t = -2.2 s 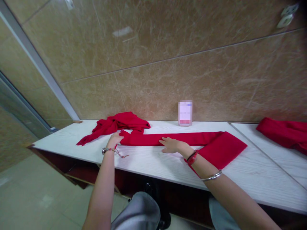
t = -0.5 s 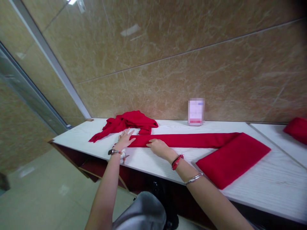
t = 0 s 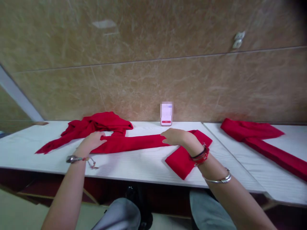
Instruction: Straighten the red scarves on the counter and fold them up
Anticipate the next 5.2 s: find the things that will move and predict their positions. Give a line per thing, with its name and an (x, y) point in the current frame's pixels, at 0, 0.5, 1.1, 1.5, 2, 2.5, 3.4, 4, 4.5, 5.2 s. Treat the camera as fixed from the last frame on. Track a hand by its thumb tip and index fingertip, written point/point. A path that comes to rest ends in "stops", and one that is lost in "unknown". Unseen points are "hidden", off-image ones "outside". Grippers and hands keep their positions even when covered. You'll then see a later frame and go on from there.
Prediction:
red fringed scarf: (158, 142) (182, 149) (179, 149) (180, 150) (179, 148) (181, 148) (178, 145) (180, 145) (185, 136) (187, 144)
left hand: (105, 141)/(104, 140) (175, 132)/(176, 124) (169, 139)/(179, 138) (171, 140)/(181, 138) (166, 137)/(166, 133) (178, 140)/(179, 140) (178, 139)/(179, 132) (179, 139)/(181, 133) (179, 129)/(178, 126) (182, 134)/(181, 130)

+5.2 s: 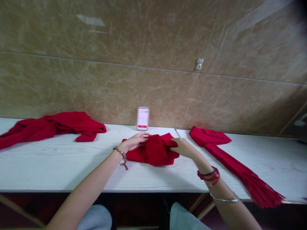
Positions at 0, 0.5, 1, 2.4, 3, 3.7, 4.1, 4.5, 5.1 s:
red fringed scarf: (154, 150) (162, 156) (149, 146) (148, 151) (152, 153) (152, 152) (150, 151) (151, 150) (144, 155)
left hand: (150, 140)/(151, 136) (155, 159)/(156, 145) (131, 138)/(134, 133) (137, 143)/(134, 136) (143, 160)/(147, 159) (144, 168)/(150, 168) (136, 160)/(139, 139) (124, 141)/(133, 132) (124, 141)/(128, 131)
right hand: (172, 149)/(170, 149) (178, 160)/(177, 155) (156, 152)/(153, 144) (154, 156)/(152, 149) (164, 144)/(162, 140) (165, 136)/(165, 129) (151, 159)/(150, 149) (155, 154)/(150, 144) (145, 158)/(143, 146)

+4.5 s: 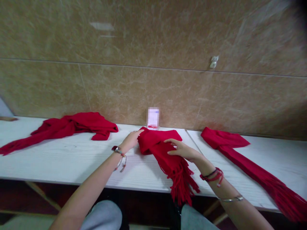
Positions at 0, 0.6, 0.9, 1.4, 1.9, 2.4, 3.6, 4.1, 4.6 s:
red fringed scarf: (163, 150) (156, 155) (157, 157) (156, 156) (156, 159) (155, 158) (164, 157) (164, 151) (163, 151)
left hand: (136, 140)/(145, 132) (136, 140)/(140, 131) (152, 157)/(153, 143) (150, 164)/(156, 153) (155, 160)/(158, 148) (142, 146)/(144, 137) (158, 146)/(159, 137) (154, 153)/(154, 142) (157, 146)/(158, 138)
right hand: (167, 154)/(163, 144) (158, 158)/(155, 146) (172, 143)/(171, 139) (182, 139)/(179, 131) (165, 149)/(161, 141) (158, 155)/(156, 144) (172, 141)/(170, 133) (181, 170)/(167, 155) unknown

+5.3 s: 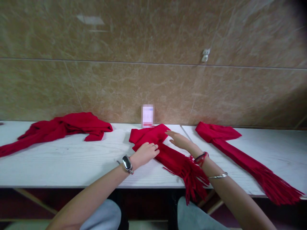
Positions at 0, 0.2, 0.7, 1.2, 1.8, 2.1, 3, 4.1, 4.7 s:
red fringed scarf: (162, 151) (162, 151) (161, 156) (157, 155) (159, 155) (158, 155) (160, 156) (159, 155) (155, 158)
left hand: (155, 153)/(157, 153) (155, 153)/(156, 153) (148, 160)/(156, 159) (143, 156)/(149, 147) (147, 148)/(149, 148) (145, 151)/(149, 151) (151, 154)/(154, 154) (142, 137)/(136, 129) (142, 145)/(139, 131)
right hand: (171, 140)/(164, 135) (164, 142)/(157, 138) (164, 140)/(157, 138) (159, 157)/(155, 149) (158, 144)/(154, 140) (160, 139)/(157, 138) (168, 139)/(162, 139) (166, 127)/(166, 123) (148, 157)/(145, 146)

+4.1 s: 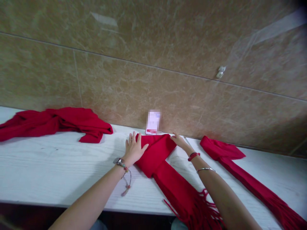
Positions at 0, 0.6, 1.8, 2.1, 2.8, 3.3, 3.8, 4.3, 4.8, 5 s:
red fringed scarf: (162, 167) (160, 172) (163, 176) (162, 177) (162, 174) (162, 169) (160, 166) (147, 168) (136, 155) (137, 151)
left hand: (147, 145)/(141, 135) (146, 155)/(143, 137) (146, 171)/(152, 167) (148, 170)/(153, 169) (151, 170)/(149, 154) (151, 155)/(147, 143) (146, 152)/(142, 143) (131, 156)/(122, 146) (125, 151)/(116, 143) (142, 164)/(143, 163)
right hand: (170, 137)/(170, 132) (152, 171)/(149, 156) (158, 164)/(155, 167) (158, 163)/(157, 167) (153, 160)/(150, 149) (164, 144)/(161, 136) (169, 144)/(168, 136) (160, 179)/(153, 174) (167, 170)/(157, 169) (165, 169)/(162, 169)

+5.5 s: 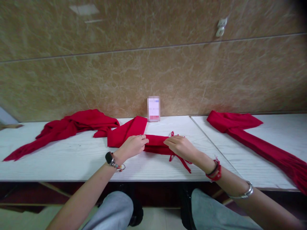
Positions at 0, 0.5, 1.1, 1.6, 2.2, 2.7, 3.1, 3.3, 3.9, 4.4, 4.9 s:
left hand: (144, 145)/(145, 146) (148, 149)/(150, 148) (147, 147)/(148, 148) (149, 149)/(149, 149) (147, 150)/(151, 150) (158, 148)/(160, 139) stops
right hand: (167, 146)/(165, 147) (169, 150)/(166, 151) (169, 147)/(168, 150) (170, 150)/(168, 153) (171, 151)/(169, 155) (185, 146)/(185, 149) (185, 155)/(180, 158) (212, 151)/(208, 155) (195, 145)/(192, 147) (192, 157)/(187, 158) (179, 146)/(176, 147)

